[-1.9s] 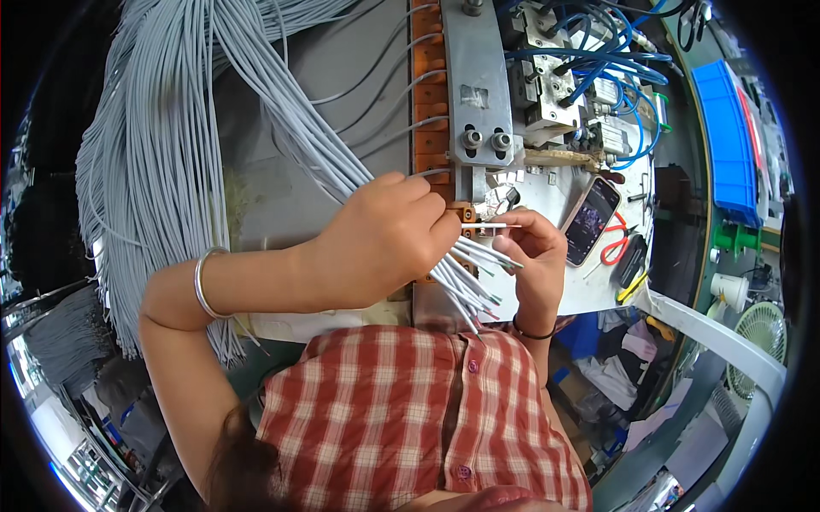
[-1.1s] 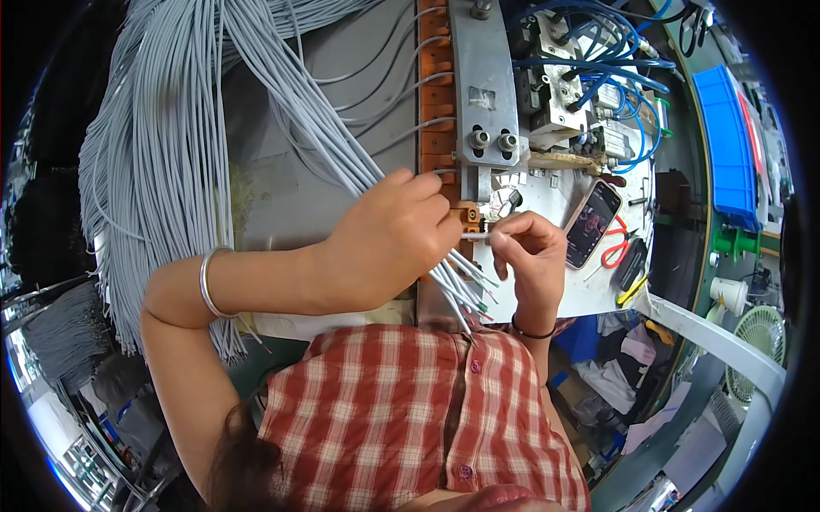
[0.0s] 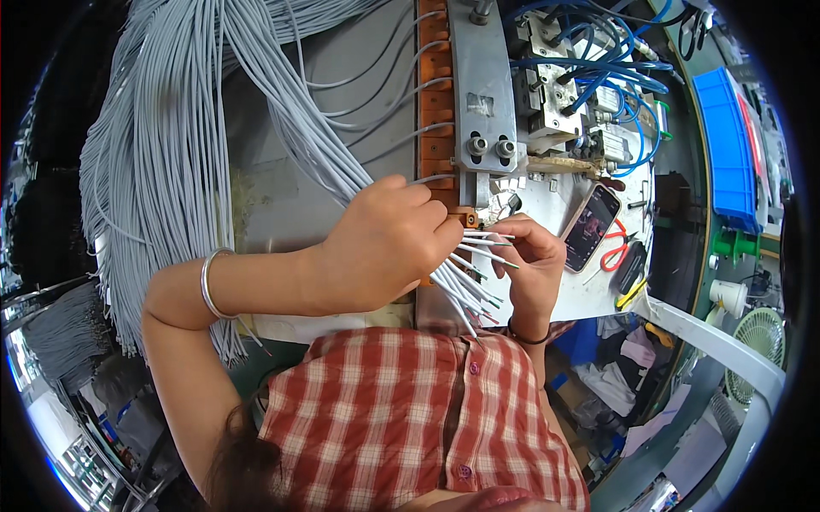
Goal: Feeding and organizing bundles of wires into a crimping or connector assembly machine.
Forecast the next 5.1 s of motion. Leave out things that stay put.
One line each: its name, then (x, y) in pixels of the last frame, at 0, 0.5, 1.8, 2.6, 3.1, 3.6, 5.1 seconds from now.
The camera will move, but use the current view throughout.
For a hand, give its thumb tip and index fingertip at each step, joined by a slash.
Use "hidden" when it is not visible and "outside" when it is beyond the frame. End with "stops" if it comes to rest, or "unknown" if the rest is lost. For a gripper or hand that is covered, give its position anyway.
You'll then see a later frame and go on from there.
bunch of grey wires: (336, 166) (342, 161) (342, 163) (348, 161) (345, 158) (335, 153) (340, 148)
left hand: (418, 247)/(444, 233) (423, 247)/(424, 244) (414, 249)/(437, 238) (418, 250)/(430, 245) (416, 241)/(432, 234) (414, 247)/(440, 234) (428, 236)/(434, 230)
right hand: (490, 242)/(491, 231) (488, 256)/(486, 248) (494, 234)/(495, 229) (490, 243)/(495, 241) (487, 230)/(486, 229) (490, 233)/(488, 228) (488, 231)/(491, 221)

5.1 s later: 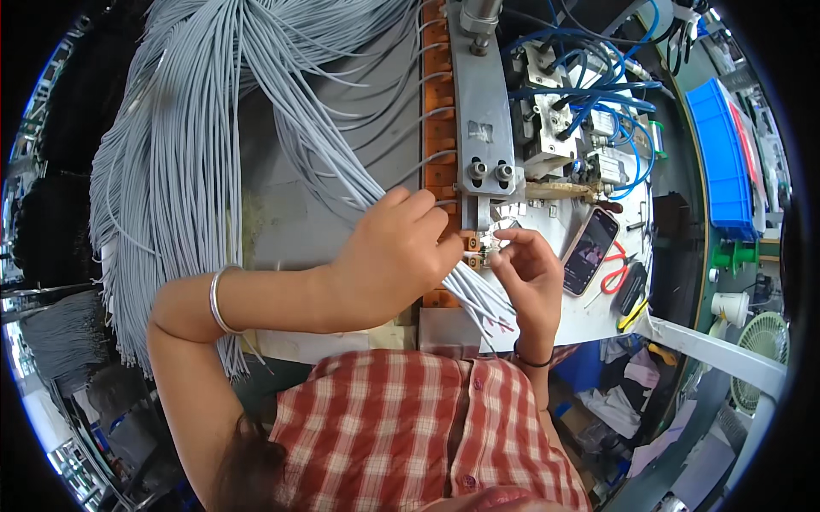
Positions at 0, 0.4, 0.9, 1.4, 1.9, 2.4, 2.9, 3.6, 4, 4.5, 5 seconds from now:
bunch of grey wires: (348, 174) (344, 175) (349, 175) (356, 186) (352, 179) (341, 183) (340, 184) (354, 195) (348, 186) stops
left hand: (431, 261)/(437, 254) (426, 262)/(434, 253) (419, 264)/(432, 261) (428, 265)/(437, 264) (422, 262)/(439, 258) (416, 271)/(455, 251) (416, 278)/(431, 268) (419, 276)/(437, 273) (418, 269)/(437, 261) (414, 272)/(435, 263) (416, 277)/(433, 273)
right hand: (489, 257)/(491, 246) (481, 262)/(483, 256) (487, 276)/(486, 268) (491, 258)/(496, 261) (484, 254)/(484, 251) (493, 262)/(492, 255) (487, 275)/(483, 269) (493, 258)/(492, 262) (485, 255)/(484, 251) (490, 263)/(493, 257) (488, 269)/(492, 265)

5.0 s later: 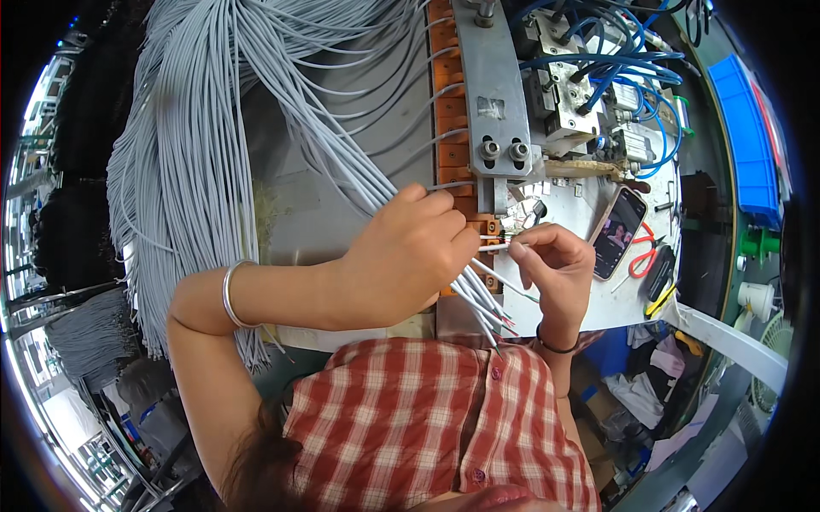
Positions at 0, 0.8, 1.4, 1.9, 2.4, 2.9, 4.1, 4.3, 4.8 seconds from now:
left hand: (435, 263)/(451, 258) (429, 253)/(447, 250) (434, 258)/(459, 247) (432, 262)/(453, 250) (434, 261)/(457, 250) (440, 256)/(459, 250) (438, 260)/(451, 255) (443, 265)/(455, 262) (435, 250)/(453, 241)
right hand: (510, 253)/(514, 248) (509, 233)/(508, 241) (511, 246)/(512, 237) (506, 257)/(502, 244) (509, 270)/(504, 262) (509, 234)/(512, 242) (507, 255)/(511, 253) (509, 251)/(514, 254) (512, 232)/(508, 237)

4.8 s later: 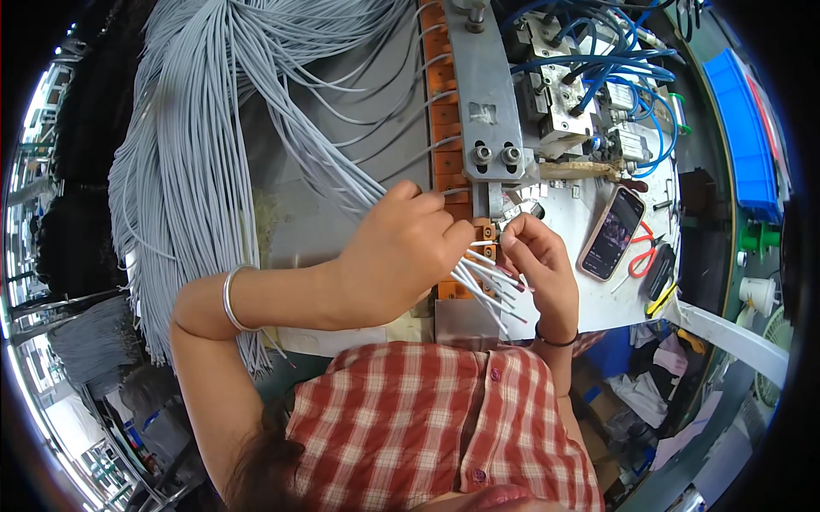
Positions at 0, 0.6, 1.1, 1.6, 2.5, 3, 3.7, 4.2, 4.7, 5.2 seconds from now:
bunch of grey wires: (345, 175) (351, 179) (342, 174) (340, 173) (349, 176) (349, 180) (342, 180) (353, 190) (339, 186) (336, 181)
left hand: (430, 254)/(448, 245) (437, 261)/(463, 244) (425, 251)/(452, 236) (427, 255)/(451, 244) (441, 256)/(455, 249) (440, 254)/(451, 247) (424, 258)/(445, 246) (433, 268)/(453, 263) (430, 253)/(437, 250) (426, 256)/(457, 240)
right hand: (507, 235)/(504, 240) (504, 249)/(506, 239) (508, 245)/(505, 238) (508, 249)/(505, 242) (506, 233)/(507, 242) (514, 234)/(509, 239) (515, 251)/(514, 244) (513, 249)/(518, 248) (503, 239)/(505, 239) (509, 246)/(509, 239)

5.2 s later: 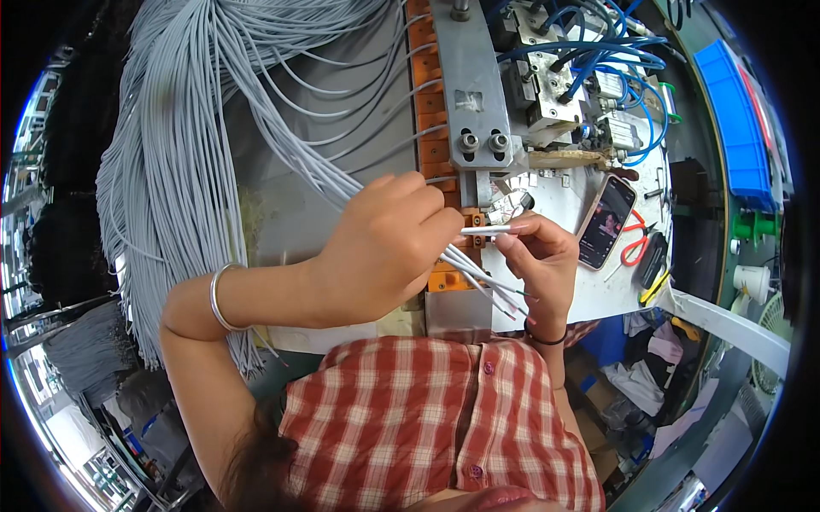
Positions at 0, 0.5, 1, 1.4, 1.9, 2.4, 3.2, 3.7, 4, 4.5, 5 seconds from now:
left hand: (416, 248)/(447, 231) (413, 251)/(435, 241) (418, 252)/(440, 244) (428, 245)/(438, 237) (433, 249)/(446, 239) (422, 247)/(432, 243) (424, 250)/(430, 244) (423, 253)/(427, 246) (418, 243)/(441, 232) (424, 248)/(436, 241) (425, 250)/(440, 245)
right hand: (500, 236)/(500, 229) (502, 241)/(496, 234) (501, 238)/(504, 240) (496, 223)/(499, 230) (501, 235)/(502, 226) (497, 252)/(495, 249) (497, 226)/(497, 236) (494, 230)/(497, 230) (500, 232)/(500, 227) (495, 253)/(492, 247) (497, 228)/(501, 232)

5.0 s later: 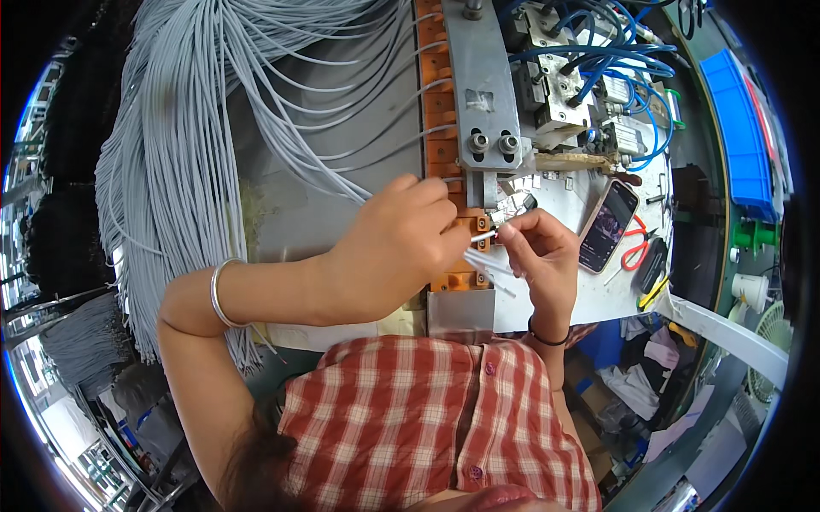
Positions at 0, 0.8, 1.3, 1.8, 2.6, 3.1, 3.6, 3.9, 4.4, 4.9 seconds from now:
right hand: (501, 230)/(505, 234) (504, 236)/(505, 231) (503, 240)/(505, 238) (507, 226)/(508, 234) (500, 227)/(503, 236) (506, 237)/(506, 234) (504, 257)/(499, 256) (501, 259)/(498, 253) (506, 223)/(507, 232) (501, 221)/(502, 231)

